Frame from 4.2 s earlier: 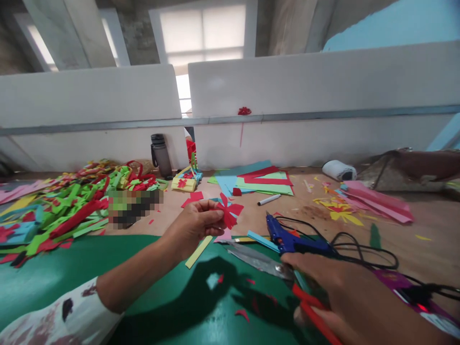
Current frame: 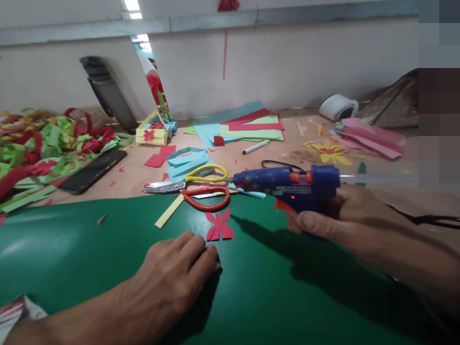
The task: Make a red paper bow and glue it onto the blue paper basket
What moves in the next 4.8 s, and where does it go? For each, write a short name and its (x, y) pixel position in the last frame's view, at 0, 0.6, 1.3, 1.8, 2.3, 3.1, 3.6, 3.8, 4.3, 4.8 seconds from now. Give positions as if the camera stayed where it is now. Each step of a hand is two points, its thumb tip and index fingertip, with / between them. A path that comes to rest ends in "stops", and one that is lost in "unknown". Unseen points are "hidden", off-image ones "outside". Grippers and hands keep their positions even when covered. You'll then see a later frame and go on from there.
blue hot glue gun: (295, 187) (272, 190) (269, 206) (268, 216) (275, 209) (267, 221) (265, 230) (261, 231) (260, 231) (264, 232)
left hand: (213, 270)/(217, 265) (220, 267)/(219, 247) (217, 262)/(215, 252) (214, 261)/(214, 257) stops
right hand: (288, 213)/(289, 216) (281, 220)/(290, 244) unknown

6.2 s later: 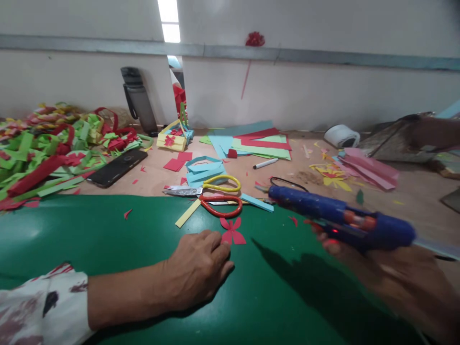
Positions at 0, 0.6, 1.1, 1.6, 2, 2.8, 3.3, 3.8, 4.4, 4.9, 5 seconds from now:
blue hot glue gun: (297, 227) (332, 201) (292, 213) stops
left hand: (231, 261)/(223, 261) (229, 261)/(224, 263) (229, 262)/(224, 263) (229, 263)/(224, 263) (229, 262)/(226, 262) (230, 263)/(226, 265) (229, 261)/(226, 264) (228, 262)/(226, 264) (221, 235)/(222, 241) (226, 250)/(223, 254) (226, 250)/(222, 254)

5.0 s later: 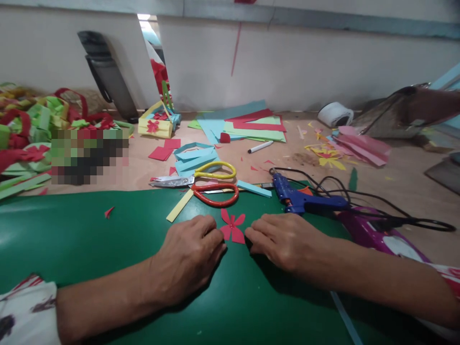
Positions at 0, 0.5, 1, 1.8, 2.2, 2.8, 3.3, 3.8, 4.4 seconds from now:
red paper bow cutout: (232, 226) (232, 227) (232, 225) (233, 235) (234, 239) stops
left hand: (225, 242)/(221, 246) (231, 244)/(226, 242) (236, 243)/(228, 242) (231, 242)/(232, 246) (239, 265)/(236, 253) (240, 276)/(238, 257) (239, 273)/(238, 258) stops
right hand: (250, 245)/(253, 245) (252, 235)/(252, 243) (252, 244)/(249, 245) (244, 243)/(239, 241) (245, 240)/(243, 252) (245, 244)/(241, 252) (245, 243)/(241, 253) (245, 239)/(254, 253) (250, 243)/(257, 251)

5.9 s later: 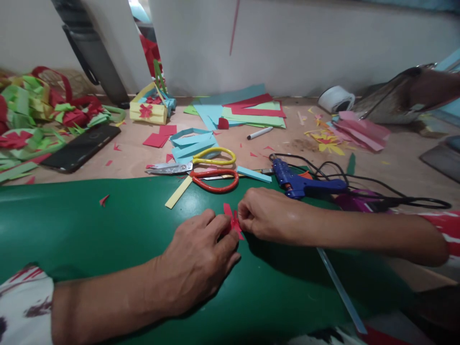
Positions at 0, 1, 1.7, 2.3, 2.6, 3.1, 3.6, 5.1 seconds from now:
right hand: (249, 223)/(254, 232) (251, 210)/(259, 220) (257, 219)/(254, 222) (251, 219)/(250, 222) (249, 230)/(249, 224) (256, 226)/(253, 235) (246, 229)/(240, 232) (251, 229)/(247, 232)

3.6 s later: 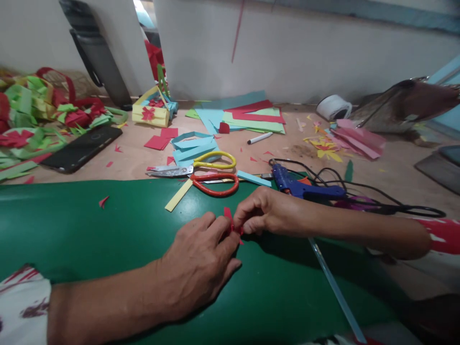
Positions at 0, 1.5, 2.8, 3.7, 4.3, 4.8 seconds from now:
right hand: (246, 233)/(240, 237) (251, 233)/(246, 236) (250, 233)/(245, 244) (256, 220)/(243, 241) (248, 228)/(242, 239) (246, 228)/(244, 236)

